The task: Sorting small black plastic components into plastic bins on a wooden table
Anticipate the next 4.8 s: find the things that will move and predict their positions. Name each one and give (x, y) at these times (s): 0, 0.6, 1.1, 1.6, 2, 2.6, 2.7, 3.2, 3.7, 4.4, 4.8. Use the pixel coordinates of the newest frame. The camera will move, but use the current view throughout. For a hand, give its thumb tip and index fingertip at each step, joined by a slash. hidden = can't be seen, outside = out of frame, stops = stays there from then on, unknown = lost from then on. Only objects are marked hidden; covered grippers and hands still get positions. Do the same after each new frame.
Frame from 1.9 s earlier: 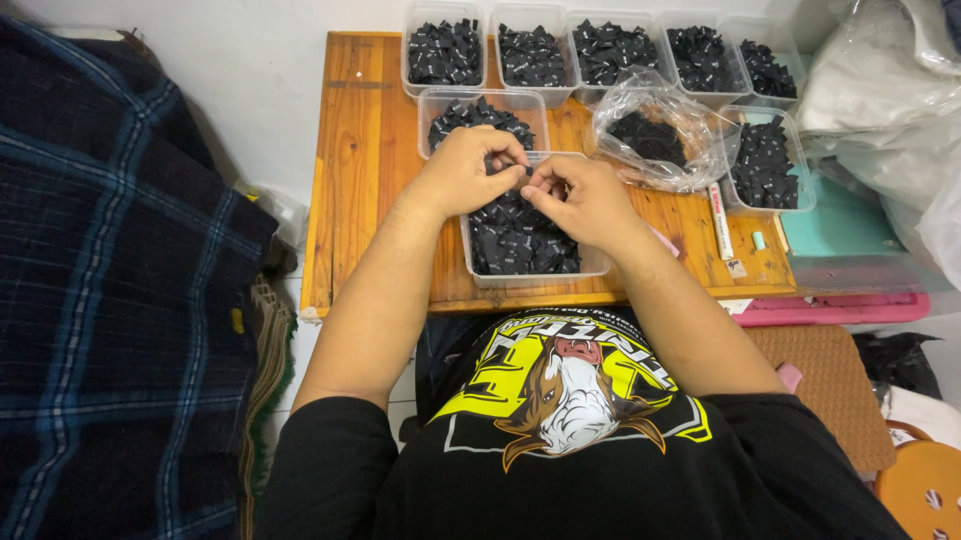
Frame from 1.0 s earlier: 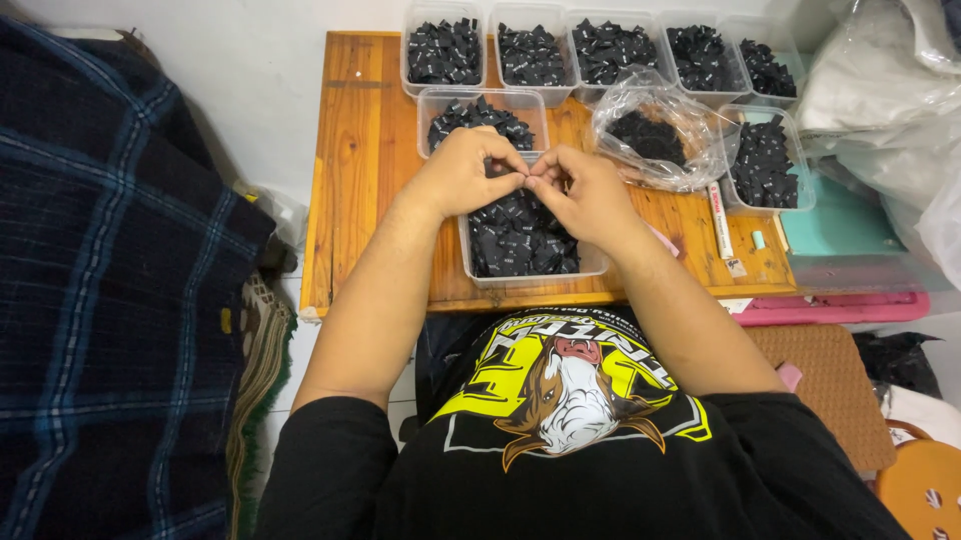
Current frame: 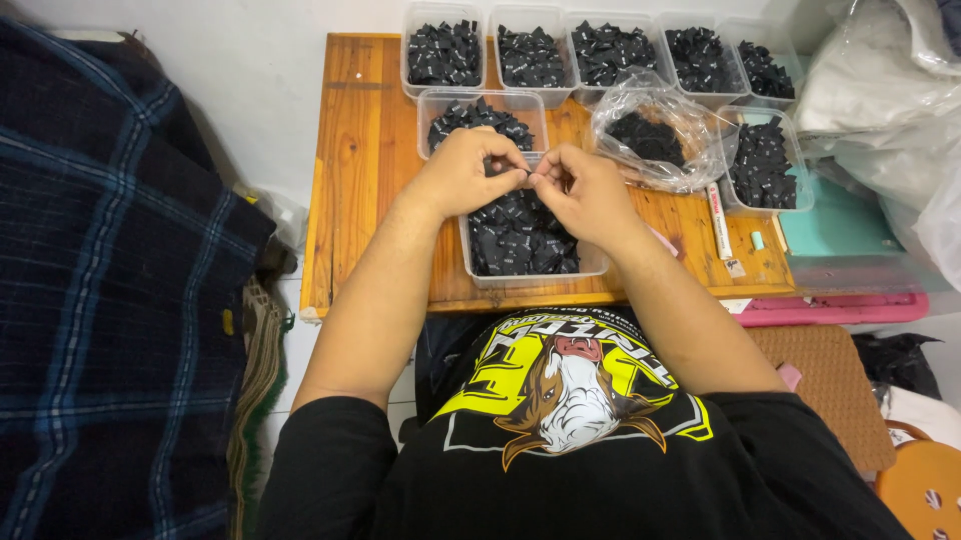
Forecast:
left hand: (525, 175)/(530, 170) (523, 172)/(530, 166) (524, 171)/(531, 165) (524, 173)/(531, 166) (524, 173)/(530, 167) (523, 174)/(529, 170) (523, 173)/(528, 177) (522, 173)/(526, 178) (524, 175)/(524, 177) (522, 179)/(522, 181) (513, 176)/(507, 175)
right hand: (534, 180)/(540, 176) (536, 181)/(540, 176) (534, 182)/(537, 178) (534, 184)/(537, 180) (533, 183)/(538, 180) (534, 184)/(537, 180) (533, 186)/(538, 185) (533, 185)/(537, 185) (538, 183)/(537, 180) (531, 215)/(530, 214) (515, 204)/(534, 206)

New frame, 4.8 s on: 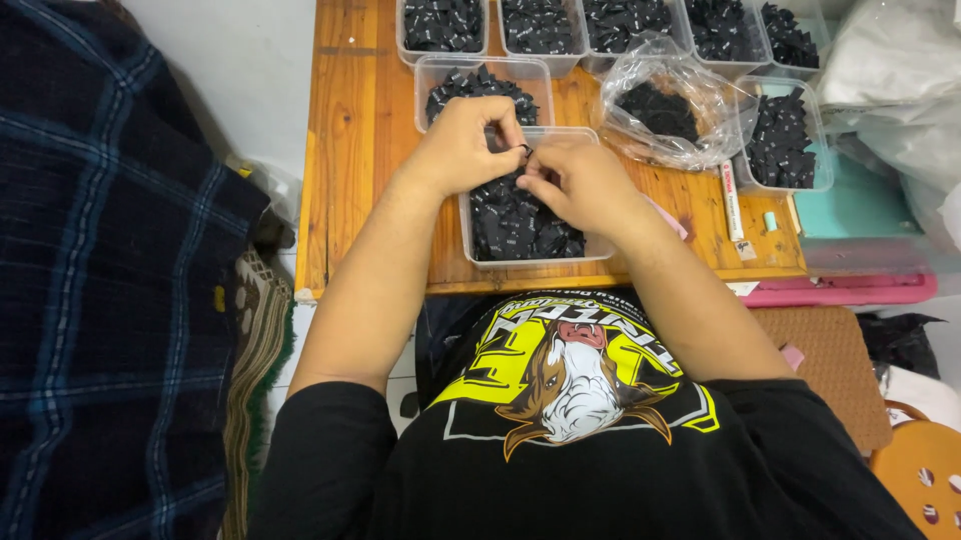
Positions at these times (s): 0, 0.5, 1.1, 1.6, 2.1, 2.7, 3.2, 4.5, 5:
left hand: (517, 152)/(511, 151) (523, 152)/(532, 146) (530, 159)/(539, 152) (530, 161)/(533, 148) stops
right hand: (518, 182)/(539, 184) (534, 160)/(535, 148) (541, 161)/(539, 126) (532, 171)/(529, 144) (535, 163)/(539, 157) (534, 165)/(540, 156) (533, 168)/(539, 160) stops

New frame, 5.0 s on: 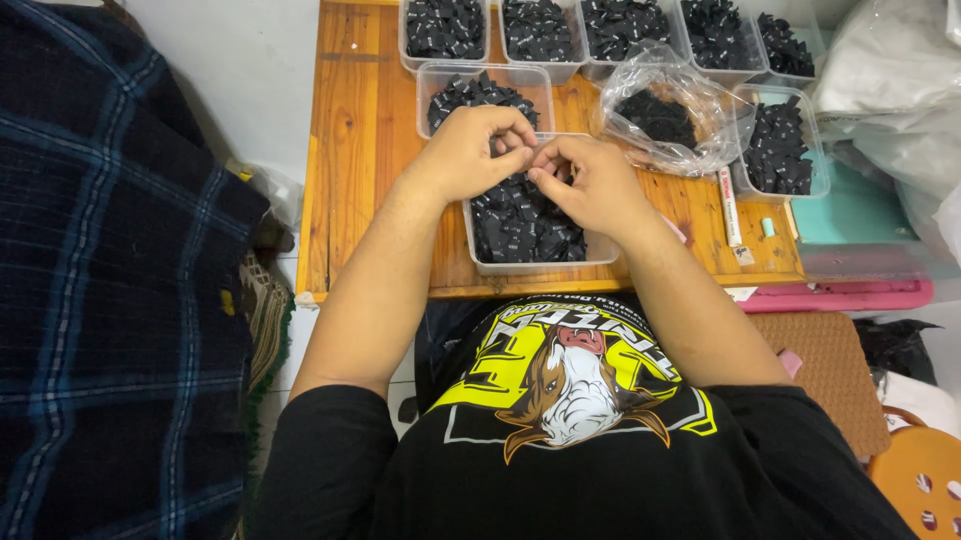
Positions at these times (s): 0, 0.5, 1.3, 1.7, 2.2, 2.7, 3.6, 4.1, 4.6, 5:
right hand: (530, 174)/(534, 166) (531, 174)/(533, 165) (531, 174)/(534, 166) (531, 174)/(534, 167) (530, 174)/(534, 166) (536, 175)/(536, 172) (536, 175)/(537, 174) (536, 175)/(536, 174) (525, 228)/(525, 190) (523, 200)/(541, 192)

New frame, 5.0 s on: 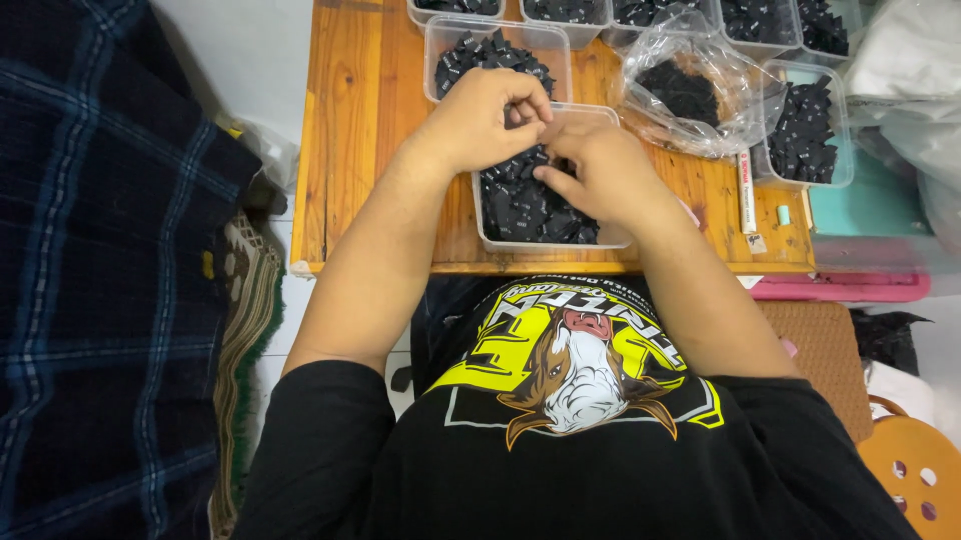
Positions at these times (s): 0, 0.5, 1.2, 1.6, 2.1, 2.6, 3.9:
right hand: (536, 174)/(555, 167) (549, 156)/(571, 166) (543, 152)/(556, 137) (550, 140)/(556, 139) (564, 124)/(566, 122) (559, 134)/(563, 110) (559, 132)/(567, 115)

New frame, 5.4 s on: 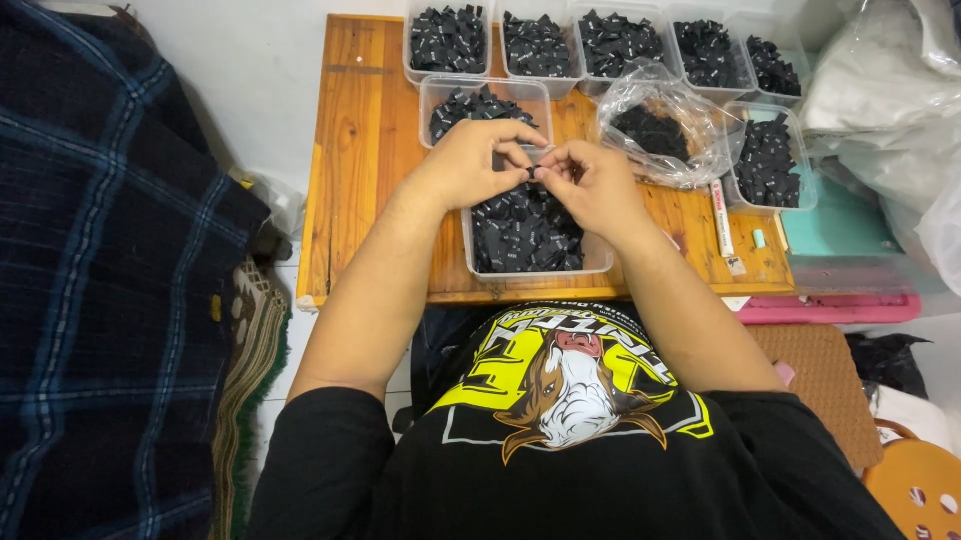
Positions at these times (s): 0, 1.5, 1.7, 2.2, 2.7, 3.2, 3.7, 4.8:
small black label piece: (533, 171) (538, 121) (534, 126) (521, 112) hidden hidden hidden hidden
partly filled clear plastic bin: (486, 114) (486, 114) (486, 114) (486, 114) (486, 114) (498, 117) (508, 115) (508, 123)
left hand: (523, 174)/(546, 147) (532, 128)/(534, 120) (524, 133)/(528, 125) (512, 112)/(518, 119) (495, 114)/(500, 100) (474, 114)/(469, 104) (521, 178)/(516, 185) (525, 190)/(524, 181)
right hand: (539, 174)/(538, 163) (519, 222)/(517, 193) (523, 211)/(523, 204) (520, 199)/(512, 191) (527, 198)/(513, 190) (536, 191)/(516, 181) (546, 178)/(540, 174) (542, 163)/(538, 156)

